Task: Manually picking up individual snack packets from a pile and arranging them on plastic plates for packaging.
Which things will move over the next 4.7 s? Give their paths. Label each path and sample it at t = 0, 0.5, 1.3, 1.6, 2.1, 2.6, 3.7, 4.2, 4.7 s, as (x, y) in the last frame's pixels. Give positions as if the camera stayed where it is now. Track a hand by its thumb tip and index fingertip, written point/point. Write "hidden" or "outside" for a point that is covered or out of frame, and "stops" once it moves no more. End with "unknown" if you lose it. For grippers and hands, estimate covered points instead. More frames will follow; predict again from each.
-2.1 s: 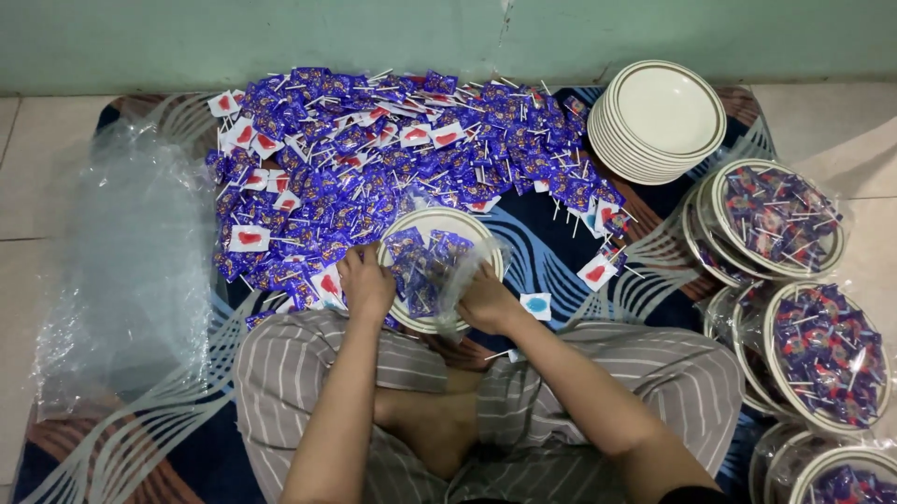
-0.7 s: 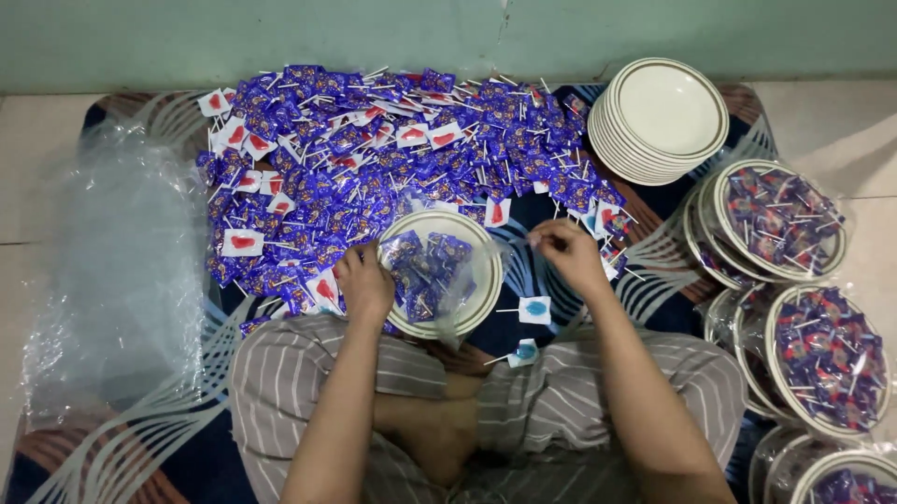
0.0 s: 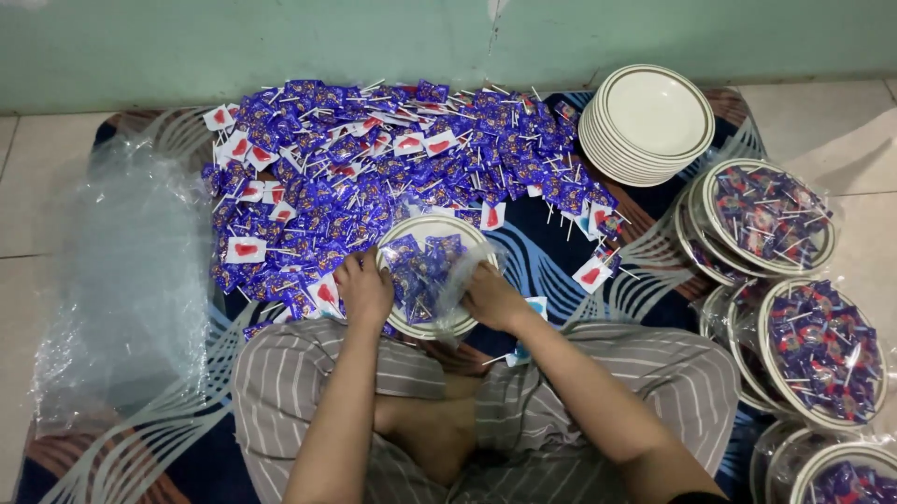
purple and white wrapped red lollipop: (492, 216) (492, 216) (496, 208) (504, 224) (533, 254) hidden hidden hidden hidden
purple wrapped lollipop: hidden hidden hidden hidden (532, 215) (532, 215) (523, 216) (533, 266) hidden
right hand: (458, 297)/(465, 297) (455, 299)/(438, 266) (508, 230)/(493, 221) (500, 247)/(500, 227) (542, 256)/(540, 250) (476, 299)/(469, 293) (526, 242)/(526, 214) (528, 271)/(523, 264) (463, 295)/(467, 283)

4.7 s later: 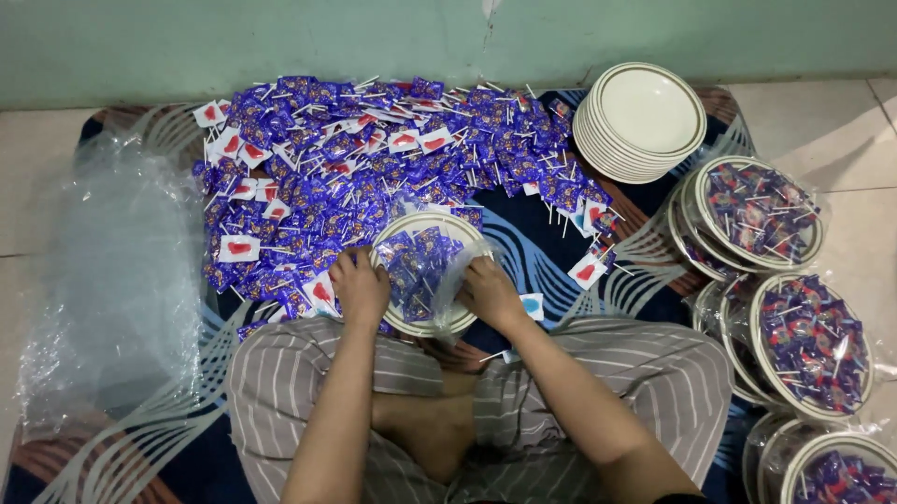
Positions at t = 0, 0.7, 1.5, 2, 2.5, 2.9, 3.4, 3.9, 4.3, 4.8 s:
purple wrapped lollipop: hidden hidden (564, 228) (482, 265) hidden hidden hidden hidden hidden hidden
purple wrapped lollipop: hidden hidden hidden (545, 189) (545, 189) (545, 189) (545, 189) (545, 189) (545, 189) (520, 238)
right hand: (459, 293)/(463, 281) (490, 258)/(486, 256) (552, 229)/(558, 220) (482, 283)/(471, 269) (473, 293)/(471, 283) (463, 295)/(472, 281) (528, 234)/(523, 229) (520, 238)/(523, 220) (506, 287)/(507, 283) (518, 251)/(528, 243)

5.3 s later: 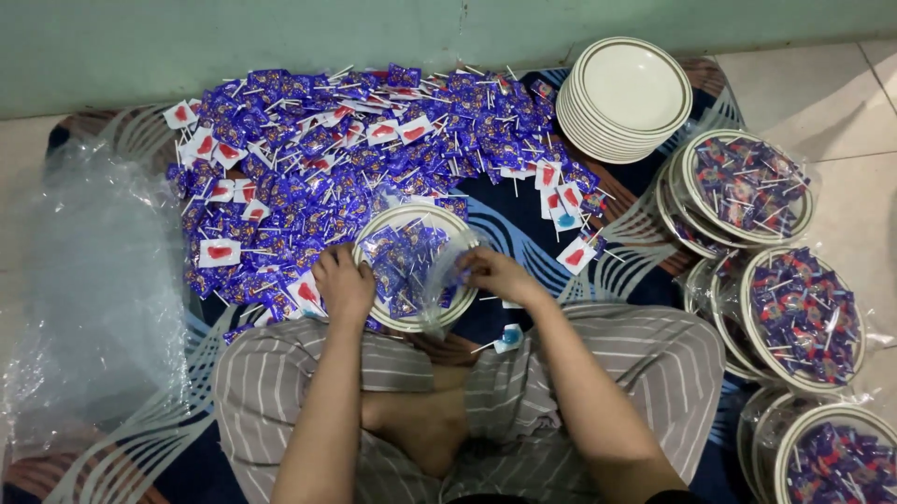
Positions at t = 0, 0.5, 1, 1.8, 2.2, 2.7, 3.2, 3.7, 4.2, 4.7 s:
purple and white wrapped lollipop: (513, 172) (513, 172) (513, 172) (515, 180) (500, 201) (499, 217) (490, 245) hidden hidden hidden
right hand: (464, 283)/(458, 267) (462, 266)/(464, 258) (458, 267)/(458, 262) (509, 210)/(511, 200) (502, 231)/(506, 223) (500, 228)/(517, 212) (487, 255)/(491, 251) (448, 276)/(451, 269) (436, 285)/(442, 272) (448, 283)/(449, 273)

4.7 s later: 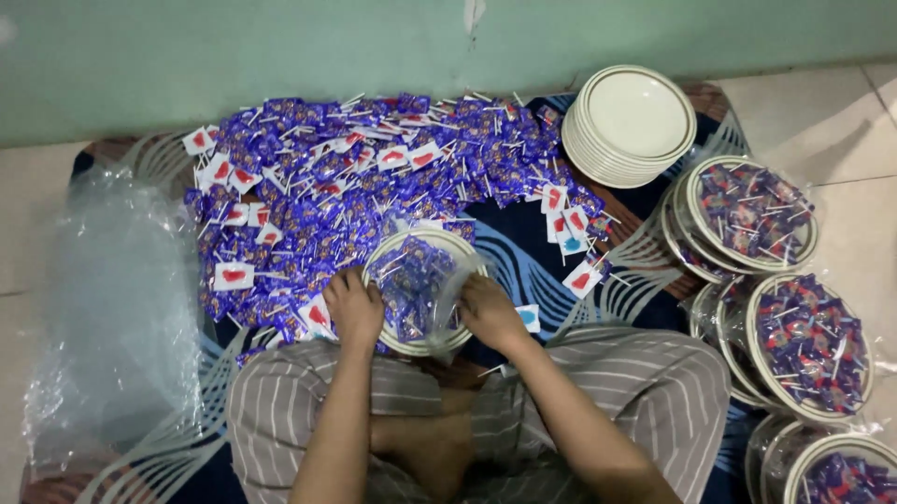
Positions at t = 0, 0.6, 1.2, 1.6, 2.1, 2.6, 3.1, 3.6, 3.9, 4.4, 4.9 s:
purple wrapped lollipop: hidden (506, 176) (520, 265) (459, 315) (460, 322) (456, 318) hidden hidden hidden hidden hidden
purple wrapped lollipop: hidden hidden hidden hidden hidden hidden (523, 201) (508, 267) (506, 288) (474, 293) hidden
left hand: (372, 288)/(358, 274) (377, 286)/(365, 269) (378, 293)/(363, 280) (382, 306)/(370, 281) (377, 302)/(365, 281) (381, 307)/(369, 280) (382, 303)/(363, 271) stops
right hand: (454, 307)/(455, 296) (507, 199)/(508, 168) (522, 272)/(513, 263) (464, 330)/(459, 326) (460, 329)/(458, 314) (462, 324)/(456, 309) (516, 242)/(520, 203) (506, 283)/(505, 276) (500, 287)/(508, 275) (476, 296)/(471, 289) (459, 326)/(453, 305)

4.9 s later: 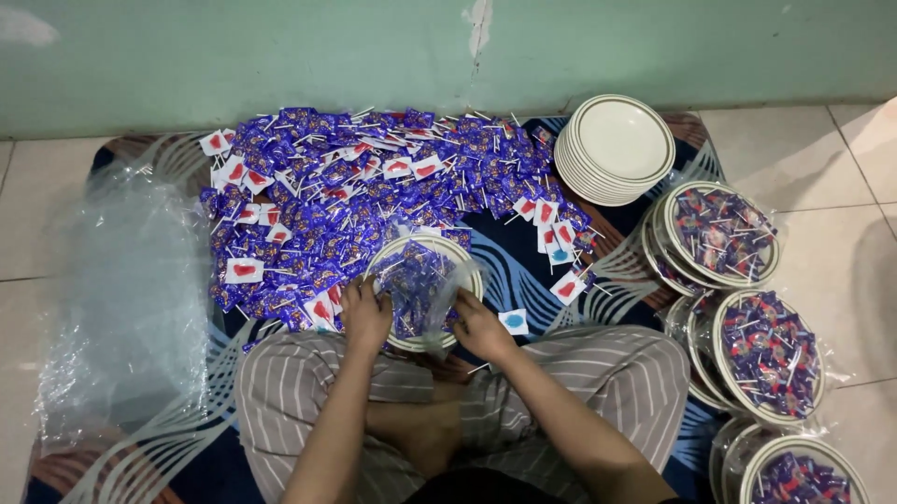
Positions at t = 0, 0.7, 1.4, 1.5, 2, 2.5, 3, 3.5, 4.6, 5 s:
purple wrapped lollipop: hidden hidden (483, 247) (483, 247) (486, 263) (526, 285) (470, 295) hidden hidden hidden
purple wrapped lollipop: hidden hidden (501, 249) (501, 249) (501, 249) (501, 249) (501, 249) (501, 249) (498, 284) (473, 292)
right hand: (454, 327)/(449, 307) (498, 249)/(497, 226) (496, 280)/(498, 256) (493, 285)/(500, 266) (496, 279)/(485, 262) (511, 297)/(531, 276) (476, 303)/(475, 284) (455, 311)/(455, 294) (510, 278)/(508, 273) (488, 295)/(488, 288)

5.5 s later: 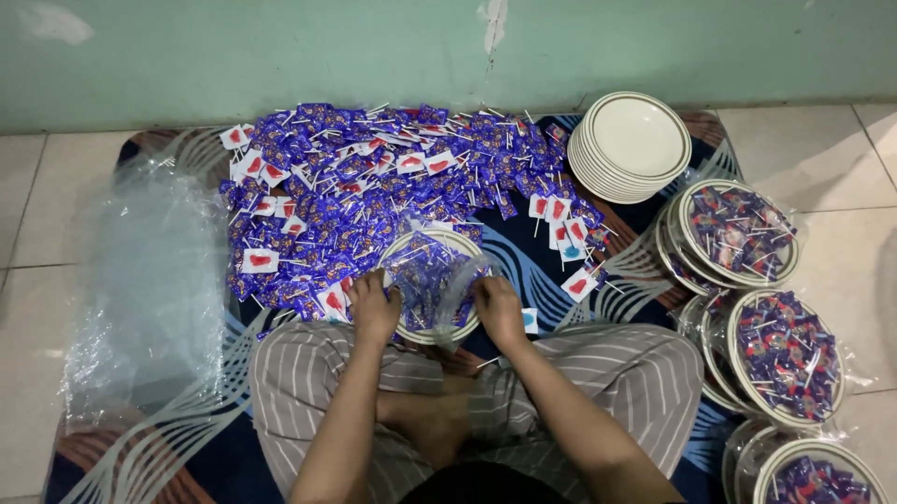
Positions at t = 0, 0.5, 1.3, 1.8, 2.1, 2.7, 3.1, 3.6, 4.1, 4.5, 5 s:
purple wrapped lollipop: (506, 207) (506, 207) (506, 207) (506, 207) (509, 216) (512, 254) (499, 296) (508, 293) (472, 309) hidden hidden
left hand: (395, 291)/(382, 273) (395, 291)/(382, 272) (385, 300)/(373, 271) (381, 301)/(378, 276) (383, 302)/(382, 277) stops
right hand: (476, 293)/(474, 288) (459, 303)/(464, 302) (498, 244)/(491, 212) (509, 278)/(508, 250) (506, 254)/(503, 238) (515, 267)/(505, 259) (505, 289)/(502, 272) (522, 301)/(520, 295) (473, 315)/(472, 302) (470, 318)/(466, 300) (447, 318)/(453, 312)

